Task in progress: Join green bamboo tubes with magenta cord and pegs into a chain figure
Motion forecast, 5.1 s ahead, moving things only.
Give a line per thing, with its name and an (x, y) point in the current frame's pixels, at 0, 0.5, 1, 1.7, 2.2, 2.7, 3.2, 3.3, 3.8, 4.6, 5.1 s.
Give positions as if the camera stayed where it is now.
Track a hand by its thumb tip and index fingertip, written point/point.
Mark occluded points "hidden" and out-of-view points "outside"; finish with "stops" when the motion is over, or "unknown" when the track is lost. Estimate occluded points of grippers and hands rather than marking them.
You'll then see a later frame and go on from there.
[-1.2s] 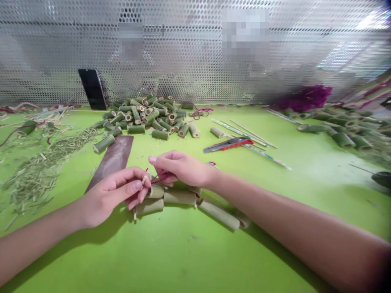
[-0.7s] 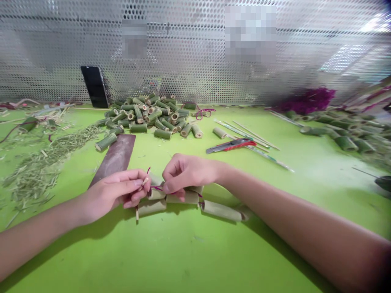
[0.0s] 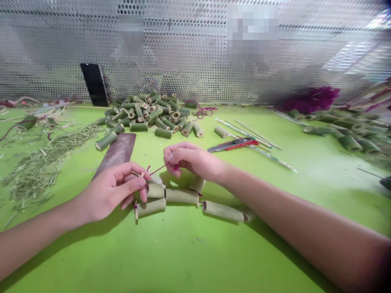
chain of bamboo tubes with magenta cord and pegs: (177, 195) (174, 191) (159, 195) (155, 187) (154, 191) (155, 190) (155, 188) (156, 189) (154, 190) (153, 198) (154, 198)
left hand: (149, 179)/(148, 183) (148, 178)/(142, 183) (147, 179)/(142, 184) (153, 176)/(143, 181) (145, 174)/(144, 168) (146, 177)/(145, 163) (146, 175)/(146, 163) (146, 175)/(147, 163) (145, 177)/(147, 165) (145, 181)/(148, 168) (145, 181)/(148, 171)
right hand: (167, 160)/(176, 167) (155, 167)/(160, 166) (149, 179)/(151, 184) (142, 199)/(150, 202) (153, 175)/(150, 178) (155, 172)/(151, 174) (153, 169)/(154, 179) (153, 172)/(153, 182) (151, 174)/(155, 186) (150, 183)/(151, 194) (147, 182)/(148, 190)

